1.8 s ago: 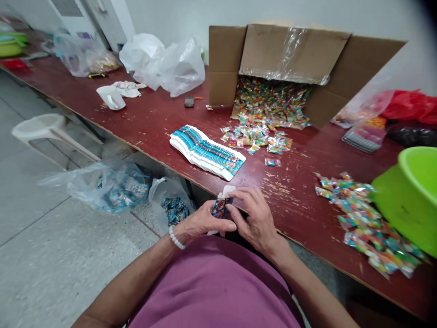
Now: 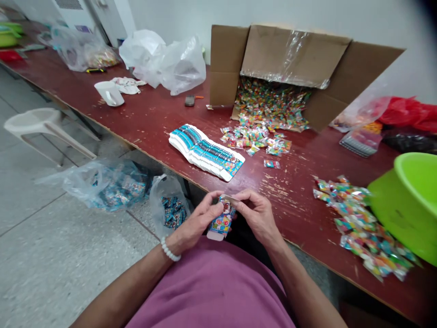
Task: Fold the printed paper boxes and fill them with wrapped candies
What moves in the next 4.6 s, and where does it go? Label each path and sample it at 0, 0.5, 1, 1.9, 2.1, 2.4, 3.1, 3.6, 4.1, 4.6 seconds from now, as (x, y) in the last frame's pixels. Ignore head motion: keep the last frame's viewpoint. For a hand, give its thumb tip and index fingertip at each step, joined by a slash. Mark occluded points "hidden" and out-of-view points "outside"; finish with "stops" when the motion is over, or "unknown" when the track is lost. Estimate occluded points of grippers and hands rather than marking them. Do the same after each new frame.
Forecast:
blue printed paper box: (221, 219) (222, 218) (220, 231) (210, 211) (217, 214) (216, 214) (216, 220) (217, 223) (215, 224) (212, 223)
small wrapped candy: (272, 164) (272, 164) (272, 164) (232, 198) hidden hidden hidden hidden hidden hidden
left hand: (226, 204)/(226, 200) (222, 196)/(232, 219) (229, 206)/(232, 204) (214, 215)/(214, 208) (223, 220)/(225, 210) (219, 201)/(226, 202) (220, 203)/(230, 209) (222, 206)/(233, 214) (219, 205)/(227, 218) (213, 194)/(226, 202)
right hand: (231, 202)/(231, 203) (229, 199)/(229, 203) (228, 211)/(226, 214) (238, 191)/(237, 188) (227, 202)/(225, 200) (237, 193)/(235, 189) (225, 208)/(226, 197) (224, 214)/(224, 206) (225, 210)/(220, 204) (221, 211)/(218, 211)

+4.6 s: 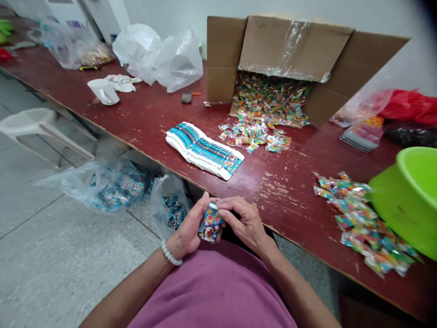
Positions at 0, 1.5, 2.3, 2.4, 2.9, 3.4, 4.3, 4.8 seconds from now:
blue printed paper box: hidden hidden (232, 164) (233, 168) (231, 175) (237, 172) (279, 181) (250, 204)
right hand: (220, 211)/(216, 211) (230, 219)/(227, 211) (243, 156)/(247, 157) (251, 156)/(252, 158) (237, 179)/(242, 173) (249, 170)/(250, 173) (295, 171)/(293, 172) (262, 185)/(257, 183)

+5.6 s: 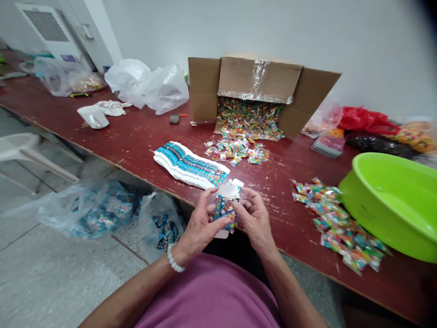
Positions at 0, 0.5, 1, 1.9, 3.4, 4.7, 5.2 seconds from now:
blue printed paper box: (225, 212) (222, 220) (215, 229) (212, 228) (211, 223) (204, 228) (205, 231)
left hand: (232, 218)/(221, 193) (226, 220)/(223, 202) (216, 206)/(223, 211) (214, 203)/(223, 203) (219, 229)/(220, 219) (204, 202)/(217, 207) (205, 203)/(217, 204)
right hand: (234, 202)/(239, 191) (231, 203)/(230, 205) (226, 208)/(224, 210) (219, 214)/(216, 216) (225, 212)/(218, 207) (212, 218)/(213, 205) (213, 216)/(216, 216)

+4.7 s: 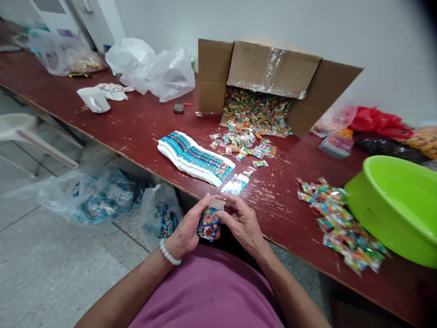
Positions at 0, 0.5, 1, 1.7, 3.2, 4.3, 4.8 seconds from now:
left hand: (211, 196)/(223, 201) (211, 197)/(223, 199) (212, 195)/(226, 207) (214, 207)/(223, 203) (215, 203)/(224, 210) (169, 190)/(167, 180) (236, 201)/(231, 180)
right hand: (218, 212)/(220, 199) (220, 210)/(223, 210) (217, 211)/(216, 210) (211, 236)/(215, 210) (216, 221)/(213, 218) (230, 201)/(233, 186) (235, 188)/(241, 181)

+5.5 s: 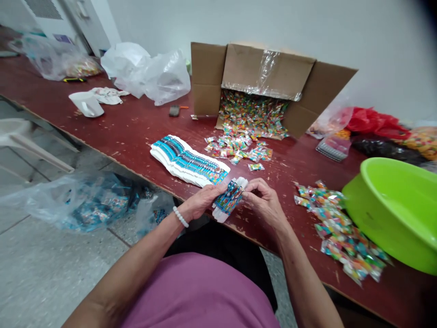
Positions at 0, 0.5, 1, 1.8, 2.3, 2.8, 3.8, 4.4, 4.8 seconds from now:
blue printed paper box: (231, 198) (244, 206) (251, 209) stops
blue printed paper box: hidden (227, 194) (223, 207) (229, 202) stops
blue printed paper box: hidden (219, 190) (214, 196) (210, 215) (205, 222) (212, 216) (204, 234) (203, 233) (196, 241)
left hand: (231, 185)/(233, 198) (224, 182)/(216, 192) (216, 180)/(212, 190) (220, 222)/(224, 215) (223, 233)/(219, 231) (214, 220)/(207, 196) (204, 204)/(220, 214) (209, 205)/(218, 205) (198, 227)/(195, 225)
right hand: (242, 193)/(245, 194) (252, 198)/(256, 196) (233, 194)/(235, 198) (220, 209)/(223, 211) (217, 216)/(221, 209) (220, 211)/(226, 197) (214, 214)/(213, 215) (212, 221)/(207, 222) (256, 164)/(258, 164)

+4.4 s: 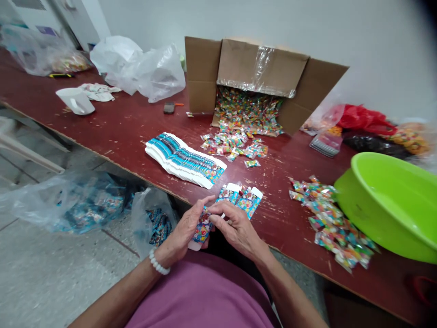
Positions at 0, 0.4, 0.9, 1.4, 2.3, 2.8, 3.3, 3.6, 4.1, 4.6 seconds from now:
blue printed paper box: (228, 195) (228, 195) (228, 195) (228, 195) (228, 195) (228, 195) (228, 195) (222, 205) (221, 201) (197, 223)
blue printed paper box: (201, 229) (194, 237) (175, 221) (194, 222) (193, 227) (189, 234) hidden hidden hidden hidden
small wrapped candy: (252, 163) (252, 163) (234, 174) hidden hidden hidden hidden hidden hidden hidden
left hand: (207, 201)/(216, 201) (196, 224)/(193, 222) (181, 232)/(187, 220) (201, 221)/(206, 209) (192, 195)/(211, 200) (199, 204)/(208, 209) (155, 197)/(157, 189) (232, 216)/(220, 198) (228, 203)/(224, 191) (220, 228)/(217, 228)
right hand: (210, 217)/(205, 218) (253, 161)/(254, 161) (239, 172)/(240, 174) (206, 204)/(204, 209) (199, 210)/(198, 213) (198, 221)/(192, 220) (234, 197)/(233, 191) (234, 192)/(235, 188) (227, 189)/(230, 192) (215, 211)/(219, 212)

